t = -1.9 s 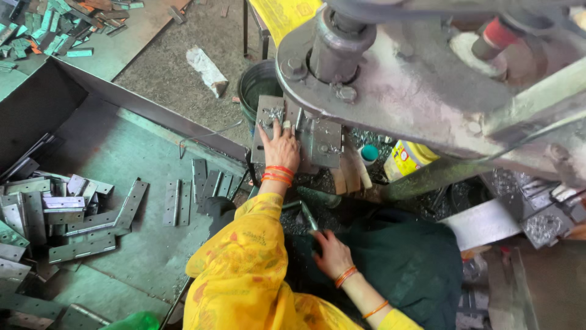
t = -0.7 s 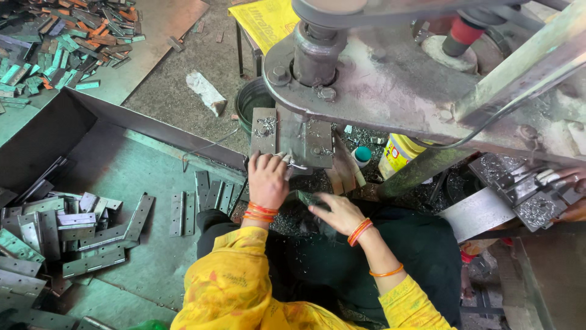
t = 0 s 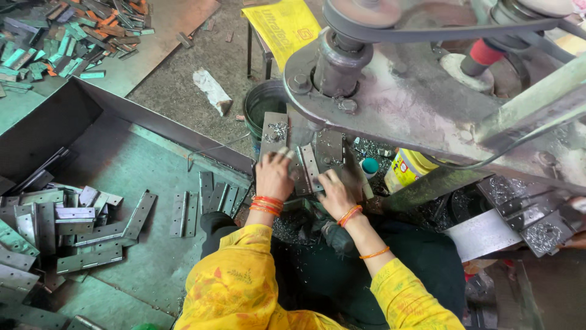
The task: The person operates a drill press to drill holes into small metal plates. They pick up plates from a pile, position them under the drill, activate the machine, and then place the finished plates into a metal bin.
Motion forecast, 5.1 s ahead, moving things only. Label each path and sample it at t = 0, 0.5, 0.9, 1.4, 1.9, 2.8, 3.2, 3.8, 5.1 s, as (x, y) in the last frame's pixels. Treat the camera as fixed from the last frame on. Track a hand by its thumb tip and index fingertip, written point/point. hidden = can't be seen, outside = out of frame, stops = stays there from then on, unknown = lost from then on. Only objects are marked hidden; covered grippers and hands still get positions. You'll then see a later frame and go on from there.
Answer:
steel butt hinge: (305, 169) (299, 156) (299, 156) (299, 154) (296, 147) (302, 134) (301, 134) (300, 132) (299, 128)
drill press feed lever: (325, 221) (311, 215) (317, 226) (313, 229) (310, 217) (314, 230) (313, 218) (313, 232) (305, 214)
left hand: (295, 171)/(290, 149) (300, 184)/(295, 161) (295, 180)/(295, 160) (297, 180)/(296, 159) (300, 166)/(293, 151) (299, 156)/(299, 144) (303, 165)/(296, 154) (302, 157)/(294, 140) (213, 209)/(195, 194)
right hand: (318, 194)/(315, 179) (316, 243)/(315, 222) (317, 253)/(315, 230) (318, 262)/(316, 238) (319, 246)/(318, 224) (317, 265)/(315, 239) (318, 245)/(317, 222) (316, 266)/(314, 243) (314, 233)/(315, 218)

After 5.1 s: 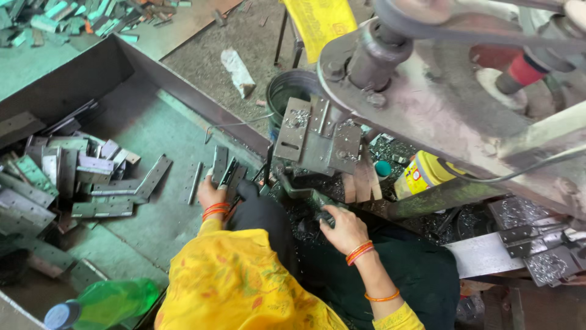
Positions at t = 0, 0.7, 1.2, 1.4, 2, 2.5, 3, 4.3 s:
steel butt hinge: (228, 177) (314, 156) (316, 153) (313, 149) (318, 131) (319, 138) (316, 133) (319, 127)
drill press feed lever: (317, 202) (318, 208) (317, 204) (315, 204) (317, 223) (319, 216) stops
left hand: (224, 186)/(209, 169) (307, 166)/(300, 149) (314, 175)/(302, 162) (311, 172)/(307, 166) (306, 165)/(311, 155) (315, 165)/(309, 156) (313, 158)/(309, 156) (316, 148)/(314, 144)
right hand: (321, 222)/(324, 209) (318, 221)/(323, 208) (317, 228)/(321, 211) (315, 228)/(320, 210) (318, 250)/(320, 230) (318, 246)/(319, 223) (315, 248)/(314, 230) (318, 249)/(322, 226)

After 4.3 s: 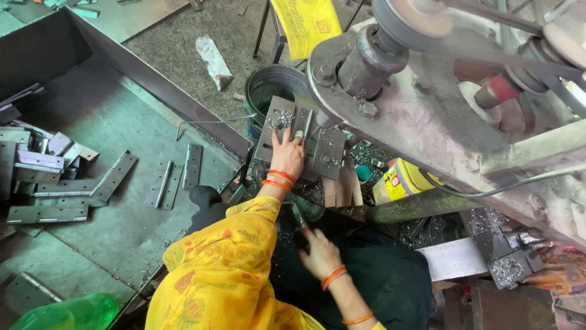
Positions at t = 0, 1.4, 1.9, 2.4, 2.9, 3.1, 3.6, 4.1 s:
steel butt hinge: (307, 128) (303, 128) (303, 146) (308, 170) (333, 169) (308, 160) (303, 147) (304, 148)
drill press feed lever: (299, 219) (301, 212) (304, 211) (304, 213) (310, 222) (310, 222) (302, 205) (300, 220)
left hand: (302, 149)/(300, 145) (302, 159)/(293, 152) (297, 180)/(295, 154) (299, 184)/(302, 171) (311, 161)/(308, 144) (290, 147)/(284, 122) (297, 175)/(296, 156) (300, 172)/(296, 152)
right hand: (301, 252)/(305, 229) (301, 238)/(302, 221) (304, 236)/(304, 217) (301, 232)/(309, 210) (339, 181)/(345, 171) (319, 186)/(319, 172) (303, 227)/(309, 203) (298, 252)/(298, 231)

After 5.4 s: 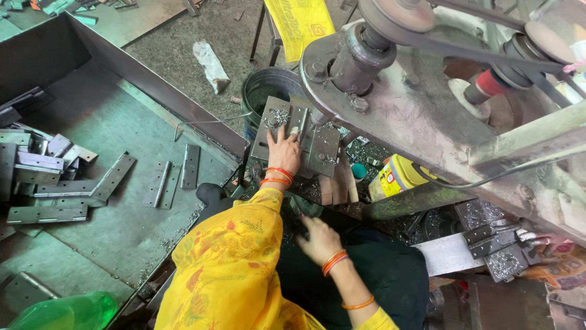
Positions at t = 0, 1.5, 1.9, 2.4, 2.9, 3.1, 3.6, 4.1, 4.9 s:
steel butt hinge: (162, 184) (162, 184) (172, 179) (194, 169) (300, 158) (303, 161) (301, 150) (302, 147) (303, 133)
left hand: (297, 145)/(297, 140) (214, 166)/(206, 159) (179, 191)/(156, 172) (185, 177)/(174, 148) (293, 170)/(293, 153) (301, 184)/(292, 158) (297, 176)/(306, 159) (292, 175)/(308, 158) (299, 158)/(295, 152)
right hand: (299, 240)/(302, 218) (304, 227)/(308, 210) (304, 229)/(306, 214) (301, 228)/(303, 213) (301, 229)/(305, 213) (301, 230)/(303, 213) (300, 228)/(304, 211) (297, 253)/(299, 229) (299, 244)/(301, 225)

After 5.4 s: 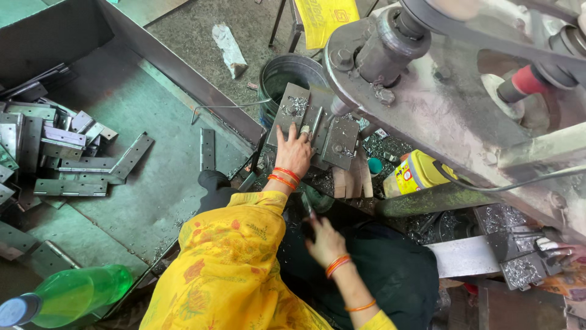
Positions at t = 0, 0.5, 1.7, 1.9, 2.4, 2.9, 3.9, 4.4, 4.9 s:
steel butt hinge: (315, 126) (318, 123) (323, 111) (320, 110) (310, 147) (323, 168) (314, 139) (315, 127) (315, 124)
left hand: (310, 148)/(306, 142) (313, 142)/(311, 140) (314, 134)/(312, 127) (315, 136)/(311, 128) (303, 171)/(301, 162) (303, 160)/(306, 148) (310, 167)/(307, 148) (312, 147)/(309, 138) (312, 145)/(310, 140)
right hand: (306, 241)/(309, 218) (311, 227)/(316, 207) (303, 248)/(305, 227) (308, 233)/(312, 214) (309, 225)/(314, 206) (335, 190)/(344, 170) (305, 242)/(307, 221) (314, 228)/(318, 207) (310, 235)/(315, 214)

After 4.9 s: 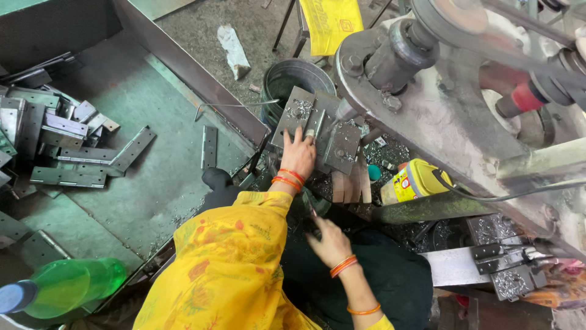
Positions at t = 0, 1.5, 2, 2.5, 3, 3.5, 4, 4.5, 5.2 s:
steel butt hinge: (318, 127) (322, 110) (322, 110) (322, 110) (322, 110) (322, 110) (322, 110) (322, 110) hidden
steel butt hinge: (209, 148) (209, 148) (211, 143) (207, 154) (243, 138) (308, 150) (315, 139) (319, 131) (317, 130)
left hand: (312, 148)/(310, 143) (270, 139)/(266, 131) (214, 162)/(210, 150) (199, 163)/(184, 147) (222, 152)/(214, 124) (307, 175)/(300, 156) (304, 158)/(304, 152) (311, 162)/(304, 153) (315, 159)/(310, 155)
right hand: (307, 238)/(313, 216) (313, 229)/(316, 211) (312, 225)/(316, 210) (311, 227)/(314, 212) (305, 229)/(307, 213) (305, 227)/(310, 209) (306, 240)/(310, 220) (310, 231)/(312, 212) (309, 227)/(313, 211)

